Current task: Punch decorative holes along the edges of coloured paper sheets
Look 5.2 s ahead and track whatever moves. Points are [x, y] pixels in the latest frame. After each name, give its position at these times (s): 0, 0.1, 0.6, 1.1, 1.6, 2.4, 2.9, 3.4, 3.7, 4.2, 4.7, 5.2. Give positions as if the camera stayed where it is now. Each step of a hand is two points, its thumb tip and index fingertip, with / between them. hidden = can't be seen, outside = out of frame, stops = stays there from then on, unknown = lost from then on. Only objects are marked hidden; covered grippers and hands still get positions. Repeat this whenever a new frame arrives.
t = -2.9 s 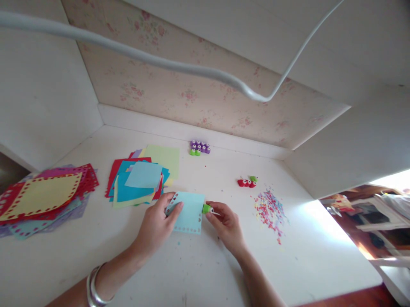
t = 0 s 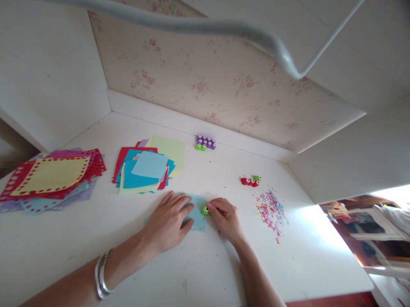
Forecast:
green craft punch: [205, 210] [205, 211] [205, 211] [201, 210] [203, 210] [206, 210] [227, 207] [259, 174] [253, 176] stops
green craft punch: [203, 148] [203, 148] [203, 148] [203, 148] [203, 148] [203, 148] [203, 148] [203, 148] [203, 148] [203, 148] [206, 162] [208, 198]
left hand: [191, 219]/[196, 208] [192, 219]/[196, 208] [191, 220]/[196, 209] [191, 220]/[196, 210] [192, 220]/[195, 210] [190, 219]/[194, 209] [189, 216]/[194, 208] [191, 216]/[194, 206] [190, 217]/[194, 206] [188, 210]/[191, 197] [184, 202]/[189, 199] [188, 198]/[190, 198]
right hand: [209, 204]/[205, 209] [209, 205]/[205, 209] [229, 193]/[224, 207] [204, 184]/[214, 201] [202, 191]/[212, 207] [209, 206]/[208, 205] [232, 208]/[227, 209] [263, 172]/[259, 172] [258, 176]/[252, 176] [215, 155]/[210, 149] [209, 164]/[207, 160] [211, 202]/[211, 196]

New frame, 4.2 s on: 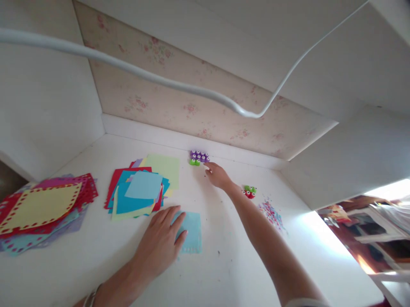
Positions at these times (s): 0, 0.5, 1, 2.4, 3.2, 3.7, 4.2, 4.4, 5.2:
light blue paper sheet with punched edges: [189, 232] [185, 240] [185, 237] [187, 243] [189, 240] stops
green craft punch: [197, 163] [201, 177] [204, 217] [197, 224] [196, 226] [191, 227] [197, 225] [199, 224] [206, 222]
left hand: [184, 231]/[187, 216] [180, 223]/[185, 219] [184, 218]/[186, 217] [185, 223]/[188, 215] [187, 241]/[188, 228] stops
right hand: [209, 170]/[204, 164] [204, 179]/[201, 175] [208, 221]/[208, 214] [204, 221]/[200, 217] [201, 222]/[198, 223] [201, 201]/[212, 221] [190, 210]/[202, 229] [189, 211]/[201, 230] [211, 220]/[207, 221]

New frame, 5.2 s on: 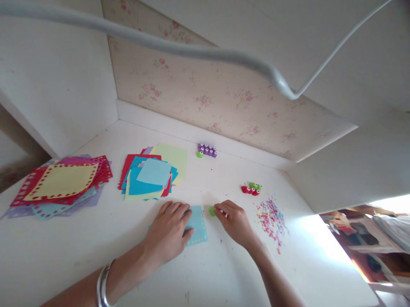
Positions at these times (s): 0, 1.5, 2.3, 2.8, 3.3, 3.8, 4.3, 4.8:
green craft punch: [212, 211] [247, 183] stops
green craft punch: [200, 154] [200, 154] [203, 191] [204, 199] stops
left hand: [192, 227]/[194, 215] [185, 218]/[188, 205] [189, 205]/[187, 214] [189, 206]/[188, 213] [188, 206]/[190, 210] stops
right hand: [217, 210]/[212, 210] [206, 159]/[201, 152] [208, 191]/[206, 190] [208, 199]/[207, 198] [209, 200]/[206, 200] [207, 201]/[204, 201] stops

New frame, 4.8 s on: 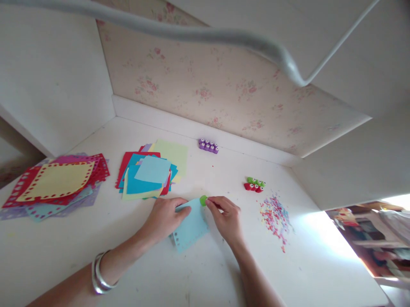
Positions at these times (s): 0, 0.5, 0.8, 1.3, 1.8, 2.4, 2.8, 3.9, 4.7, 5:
light blue paper sheet with punched edges: [190, 225] [192, 226] [192, 227] [197, 232] stops
green craft punch: [204, 200] [203, 200] [200, 204] [201, 207] [204, 211] [206, 213] [206, 213] [206, 214] hidden hidden
left hand: [190, 207]/[192, 208] [191, 209]/[193, 212] [191, 209]/[192, 209] [193, 227]/[192, 213] [193, 226]/[197, 215] stops
right hand: [210, 201]/[206, 202] [209, 201]/[205, 201] [206, 203]/[203, 203] [205, 203]/[200, 205] [208, 205]/[204, 210] [209, 208]/[206, 214] [210, 207]/[206, 214] [237, 189]/[238, 215] [202, 195]/[212, 214] [200, 197]/[211, 215]

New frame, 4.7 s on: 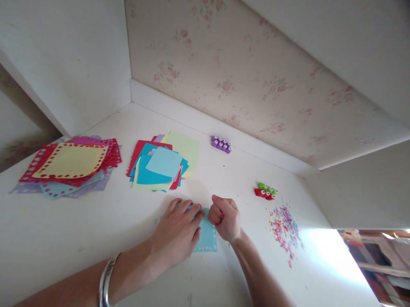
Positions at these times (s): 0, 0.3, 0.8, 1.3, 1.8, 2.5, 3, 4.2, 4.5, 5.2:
light blue paper sheet with punched edges: [203, 231] [203, 231] [203, 231] [203, 231] [203, 231] [202, 228] [199, 233] [201, 234] [205, 236] [211, 240]
green craft punch: hidden hidden [214, 217] [242, 209] [261, 184] [260, 185] stops
purple craft punch: [228, 149] [228, 149] [228, 149] [228, 149] [228, 149] [228, 149] [228, 165] [217, 207] [215, 211] [215, 209]
left hand: [202, 227]/[206, 216] [201, 227]/[206, 217] [200, 229]/[206, 219] [200, 228]/[206, 219] [202, 227]/[207, 218] [199, 220]/[201, 205] [199, 211]/[200, 216] [203, 210]/[200, 219] [203, 213]/[202, 211] [205, 241]/[210, 227]
right hand: [214, 196]/[223, 217] [213, 198]/[221, 219] [216, 220]/[213, 210] [249, 212]/[244, 207] [268, 185]/[261, 184] [233, 155]/[231, 145] [232, 169]/[230, 164] [220, 214]/[218, 206] [216, 213]/[213, 208] [222, 209]/[215, 204]

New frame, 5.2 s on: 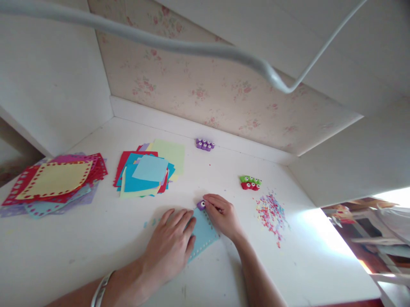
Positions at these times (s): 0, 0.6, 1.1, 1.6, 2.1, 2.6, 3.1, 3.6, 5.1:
purple craft punch: [201, 205] [203, 206] [203, 207] [203, 207] [203, 208] [204, 207] [199, 209] hidden [242, 181]
left hand: [194, 234]/[199, 222] [194, 232]/[198, 220] [191, 232]/[198, 218] [190, 233]/[198, 218] [186, 234]/[197, 219] [185, 234]/[197, 218] [187, 234]/[198, 218] [186, 234]/[198, 216] [196, 234]/[199, 221]
right hand: [207, 203]/[201, 200] [207, 205]/[203, 206] [207, 205]/[204, 206] [207, 206]/[204, 206] [207, 206]/[203, 205] [210, 201]/[207, 203] [204, 184]/[216, 203] [197, 192]/[207, 209] [248, 182]/[244, 178]

